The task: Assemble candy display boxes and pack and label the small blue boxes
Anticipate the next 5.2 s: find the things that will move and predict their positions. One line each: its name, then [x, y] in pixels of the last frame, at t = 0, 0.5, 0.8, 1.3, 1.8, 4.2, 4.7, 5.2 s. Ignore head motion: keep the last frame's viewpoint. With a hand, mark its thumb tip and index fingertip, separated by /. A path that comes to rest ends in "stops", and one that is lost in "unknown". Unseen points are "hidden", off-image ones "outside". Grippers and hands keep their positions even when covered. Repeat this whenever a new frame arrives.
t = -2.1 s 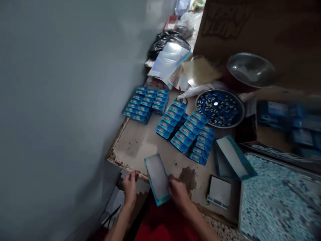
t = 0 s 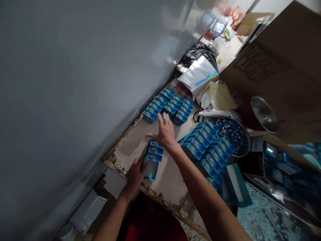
teal cardboard display tray: [152, 166] [152, 166] [152, 166] [151, 168] [149, 171] [200, 142] stops
teal cardboard display tray: [238, 185] [238, 185] [238, 185] [238, 185] [238, 185] [234, 178] [197, 169] [151, 159]
teal cardboard display tray: [227, 189] [227, 189] [227, 189] [227, 189] [227, 189] [227, 189] [181, 186] [130, 183]
bunch of small blue candy boxes: [151, 112] [151, 112] [148, 114] [138, 172] [150, 172] [197, 145] stops
left hand: [145, 165]/[145, 156] [137, 169]/[137, 164] [138, 171]/[138, 165] [121, 182]/[123, 177] [148, 195]/[142, 179] unknown
right hand: [147, 135]/[157, 115] [145, 117]/[151, 106] [145, 118]/[150, 102] [140, 181]/[135, 158] [148, 187]/[140, 179] [251, 193]/[248, 188] unknown

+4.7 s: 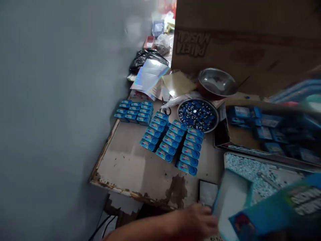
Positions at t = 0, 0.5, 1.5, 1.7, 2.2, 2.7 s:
teal cardboard display tray: [168, 160] [123, 165] [123, 154] stops
teal cardboard display tray: [160, 180] [114, 193] [111, 159] [110, 161] stops
bunch of small blue candy boxes: [143, 118] [143, 118] [144, 116] [142, 117] [111, 141] [115, 142]

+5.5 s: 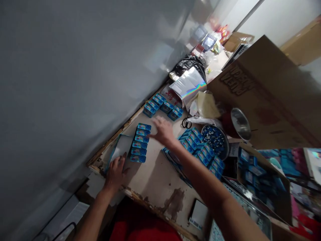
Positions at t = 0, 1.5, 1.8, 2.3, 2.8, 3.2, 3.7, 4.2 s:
teal cardboard display tray: [120, 151] [117, 156] [120, 155] [118, 165] [119, 165] stops
bunch of small blue candy boxes: [175, 114] [163, 113] [148, 124] [114, 152] [116, 151] [119, 149] stops
left hand: [125, 167]/[126, 155] [108, 168]/[101, 162] [109, 165]/[109, 159] [109, 172]/[111, 162] unknown
right hand: [148, 136]/[151, 120] [162, 117]/[169, 102] [147, 132]/[156, 105] [119, 159]/[115, 138] [117, 155]/[114, 134] [144, 112]/[157, 98] [147, 109]/[155, 98] [144, 115]/[155, 97]

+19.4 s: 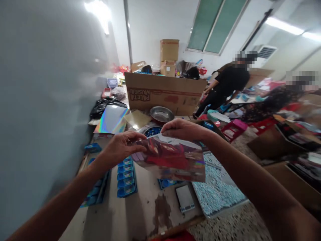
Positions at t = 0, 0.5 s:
clear iridescent plastic bag: [171, 157] [205, 172]
left hand: [148, 148]/[146, 139] [193, 141]/[189, 143]
right hand: [167, 128]/[168, 132] [196, 137]/[193, 136]

